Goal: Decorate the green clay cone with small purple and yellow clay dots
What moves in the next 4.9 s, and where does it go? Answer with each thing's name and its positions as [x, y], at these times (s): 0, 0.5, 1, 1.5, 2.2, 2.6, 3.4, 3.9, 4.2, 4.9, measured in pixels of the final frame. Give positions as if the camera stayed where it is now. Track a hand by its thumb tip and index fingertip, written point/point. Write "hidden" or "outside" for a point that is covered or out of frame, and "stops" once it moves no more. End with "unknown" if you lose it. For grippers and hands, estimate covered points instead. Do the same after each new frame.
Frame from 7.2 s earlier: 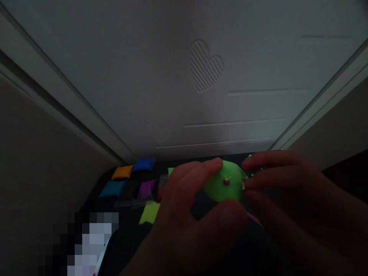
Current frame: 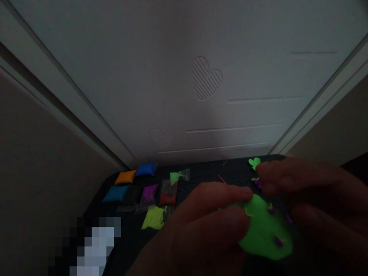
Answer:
green clay cone with dots and brown stem: hidden [264, 229] [265, 227] [232, 199] [202, 172] [216, 168] [209, 174] [210, 175] [211, 175] [207, 175]
right hand: [297, 215]/[282, 188] [269, 208]/[268, 185] [272, 207]/[267, 187] [271, 203]/[264, 181] [222, 201]/[216, 184] [221, 183]/[218, 170] [224, 192]/[219, 172] [220, 195]/[213, 174] [220, 193]/[211, 175] [213, 191]/[207, 177]

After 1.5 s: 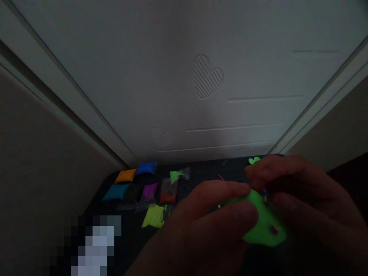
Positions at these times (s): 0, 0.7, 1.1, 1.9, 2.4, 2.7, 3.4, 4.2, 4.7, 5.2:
green clay cone with dots and brown stem: [233, 197] [202, 170] [216, 166] [210, 172] [211, 173] [211, 173] [207, 174] [211, 174] stops
right hand: [272, 201]/[264, 179] [223, 199]/[217, 182] [221, 181]/[218, 169] [224, 190]/[219, 171] [220, 193]/[213, 172] [221, 191]/[212, 173] [213, 189]/[208, 175] [214, 187]/[210, 176] [213, 187]/[210, 177] [213, 186]/[212, 173]

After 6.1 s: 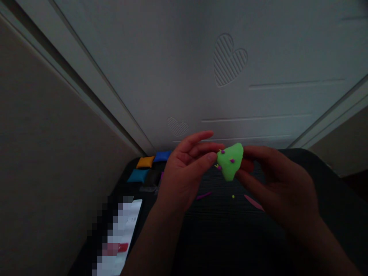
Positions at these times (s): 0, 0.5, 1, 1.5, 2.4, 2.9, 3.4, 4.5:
green clay cone with dots and brown stem: [231, 161] [232, 159] [244, 166] [246, 171] [242, 170] [232, 172] [239, 166] [220, 162]
left hand: [215, 155]/[212, 134] [216, 156]/[210, 133] [230, 178]/[218, 137] [234, 193]/[222, 146] [229, 186]/[216, 143] [217, 183]/[212, 136] [231, 188]/[211, 133] [128, 139]/[123, 116]
right hand: [236, 172]/[237, 155] [237, 172]/[237, 159] [242, 176]/[249, 159] [238, 186]/[252, 163] [239, 183]/[251, 159] [234, 184]/[235, 166] [237, 183]/[238, 163] [222, 167]/[223, 163]

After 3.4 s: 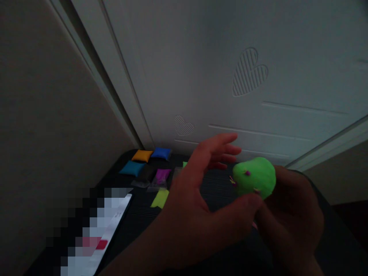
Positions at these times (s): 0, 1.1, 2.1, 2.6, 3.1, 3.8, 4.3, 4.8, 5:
green clay cone with dots and brown stem: [255, 178] [225, 169] [225, 160] [238, 166] [232, 159] [232, 161] [229, 164] [238, 159] [229, 172]
left hand: [251, 200]/[238, 138] [149, 128]/[149, 103] [206, 148]/[211, 144] [228, 159]/[229, 150] [222, 149]/[227, 149] [224, 150]/[229, 153] [225, 152]/[227, 154] [210, 143]/[212, 147] [202, 142]/[205, 144]
right hand: [247, 195]/[258, 174] [227, 175]/[227, 171] [224, 171]/[228, 154] [233, 176]/[236, 169] [233, 180]/[244, 159] [234, 179]/[239, 160] [233, 179]/[236, 161] [240, 174]/[243, 160] [235, 181]/[236, 174]

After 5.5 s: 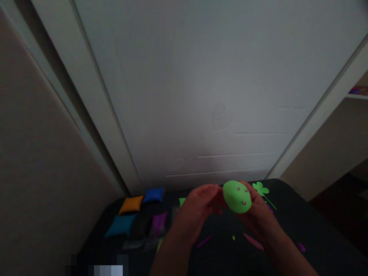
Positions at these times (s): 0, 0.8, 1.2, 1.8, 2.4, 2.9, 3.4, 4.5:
green clay cone with dots and brown stem: [237, 197] [241, 202] [244, 207] [241, 209] [240, 206] [241, 200] [240, 197] [233, 196]
left hand: [217, 186]/[225, 192] [233, 198]/[232, 198] [234, 201]/[236, 203] [228, 193]/[231, 202] [227, 192]/[236, 198] [225, 193]/[237, 193] [231, 196]/[237, 194] [225, 192]/[225, 185]
right hand: [237, 202]/[233, 189] [243, 209]/[243, 193] [246, 214]/[245, 199] [243, 214]/[241, 201] [244, 211]/[244, 196] [242, 208]/[242, 190] [241, 205]/[242, 190] [241, 207]/[240, 198]

